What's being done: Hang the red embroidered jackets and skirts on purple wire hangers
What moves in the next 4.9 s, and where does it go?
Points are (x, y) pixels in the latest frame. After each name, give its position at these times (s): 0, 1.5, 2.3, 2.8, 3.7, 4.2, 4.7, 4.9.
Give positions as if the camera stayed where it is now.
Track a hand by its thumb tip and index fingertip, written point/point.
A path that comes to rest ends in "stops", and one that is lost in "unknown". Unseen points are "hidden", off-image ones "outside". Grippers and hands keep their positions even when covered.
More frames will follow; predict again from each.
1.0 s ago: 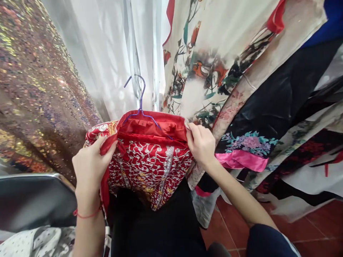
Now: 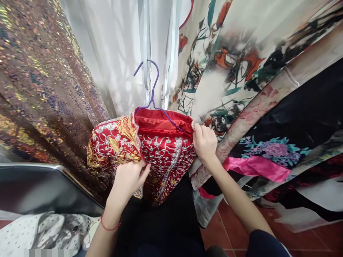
red jacket with gold embroidery: (124, 139) (131, 142) (128, 140) (129, 138) (127, 137) (153, 157) (156, 149) (155, 150)
left hand: (149, 162)/(141, 169) (173, 123)/(172, 119) (166, 114)/(166, 110) (169, 111)/(166, 110) (172, 111)/(165, 113) (154, 137)/(160, 132) (159, 178)/(156, 182) (152, 176)/(151, 180)
right hand: (195, 131)/(192, 125) (196, 162)/(192, 168) (198, 185)/(196, 179) (197, 187)/(195, 193) (150, 205)/(155, 219) (167, 182)/(165, 183) (207, 150)/(200, 145) (209, 155)/(205, 158)

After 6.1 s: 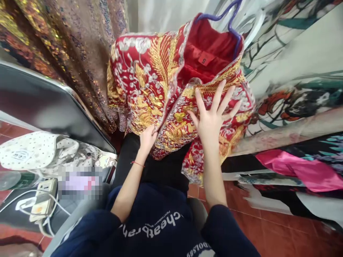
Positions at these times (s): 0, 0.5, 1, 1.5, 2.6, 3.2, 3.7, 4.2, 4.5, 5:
red jacket with gold embroidery: (171, 104) (176, 106) (174, 110) (173, 109) (178, 103) stops
left hand: (153, 132)/(153, 134) (173, 139)/(171, 139) (141, 134)/(145, 135) (150, 146)/(149, 145) (148, 155)/(149, 153) (150, 156)/(149, 157) (149, 153)/(149, 155) (150, 155)/(149, 158) (151, 155)/(152, 158) (152, 156)/(149, 161)
right hand: (192, 110)/(198, 92) (199, 106)/(201, 86) (174, 139)/(171, 134) (164, 144)/(164, 142) (163, 150)/(160, 152) (151, 158)/(154, 162) (153, 158)/(153, 160) (154, 157)/(156, 157) (153, 160)/(154, 158) (153, 161)/(154, 160)

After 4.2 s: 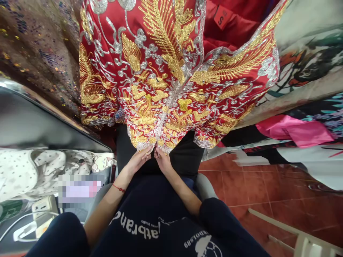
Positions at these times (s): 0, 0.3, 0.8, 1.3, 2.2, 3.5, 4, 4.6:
left hand: (152, 147)/(150, 150) (153, 147)/(154, 150) (154, 148)/(152, 153) (155, 148)/(152, 153) (153, 147)/(153, 144) (155, 151)/(154, 152) (155, 152)/(157, 143) (155, 151)/(156, 145)
right hand: (156, 148)/(158, 147) (156, 152)/(156, 149) (156, 153)/(156, 151) (157, 149)/(159, 150) (156, 149)/(154, 154) (176, 119)/(174, 126) (147, 144)/(143, 153) (160, 114)/(157, 116)

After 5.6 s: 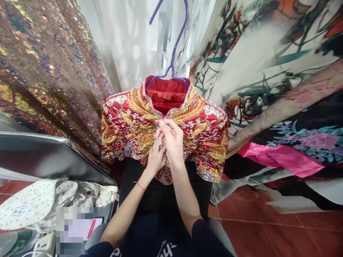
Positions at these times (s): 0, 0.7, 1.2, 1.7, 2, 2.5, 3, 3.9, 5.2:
left hand: (165, 154)/(166, 140) (149, 111)/(147, 98) (147, 85)/(140, 79) (131, 96)/(123, 107) (131, 99)/(123, 111) (131, 102)/(124, 113) (132, 103)/(126, 114) (133, 105)/(128, 110) (152, 157)/(149, 162)
right hand: (160, 119)/(156, 124) (189, 113)/(190, 96) (196, 93)/(190, 87) (186, 104)/(196, 114) (188, 104)/(196, 115) (189, 108)/(195, 96) (163, 125)/(162, 128) (165, 135)/(165, 146) (154, 166)/(156, 165)

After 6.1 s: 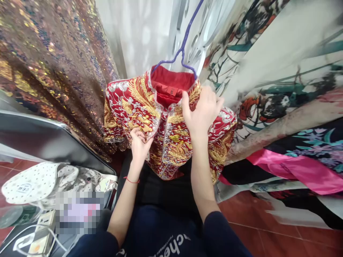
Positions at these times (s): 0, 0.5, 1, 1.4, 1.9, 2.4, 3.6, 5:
red jacket with gold embroidery: (169, 125) (175, 125) (197, 132) (200, 154) (234, 193) outside (158, 222) hidden
left hand: (150, 137)/(138, 130) (128, 113)/(122, 106) (115, 76)/(112, 73) (203, 104)/(204, 85) (207, 107)/(196, 85) (213, 122)/(206, 107) (131, 193)/(132, 179) unknown
right hand: (186, 91)/(193, 90) (188, 92)/(192, 101) (194, 95)/(193, 103) (197, 100)/(194, 106) (273, 148)/(257, 149) unknown

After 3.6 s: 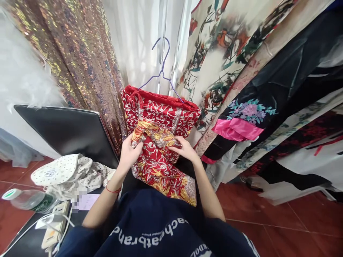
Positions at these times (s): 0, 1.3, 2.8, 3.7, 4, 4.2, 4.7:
red jacket with gold embroidery: (159, 161) (160, 144) (61, 122) (70, 123) (73, 123) stops
left hand: (142, 144)/(142, 137) (158, 109)/(169, 97) (38, 131)/(48, 111) unknown

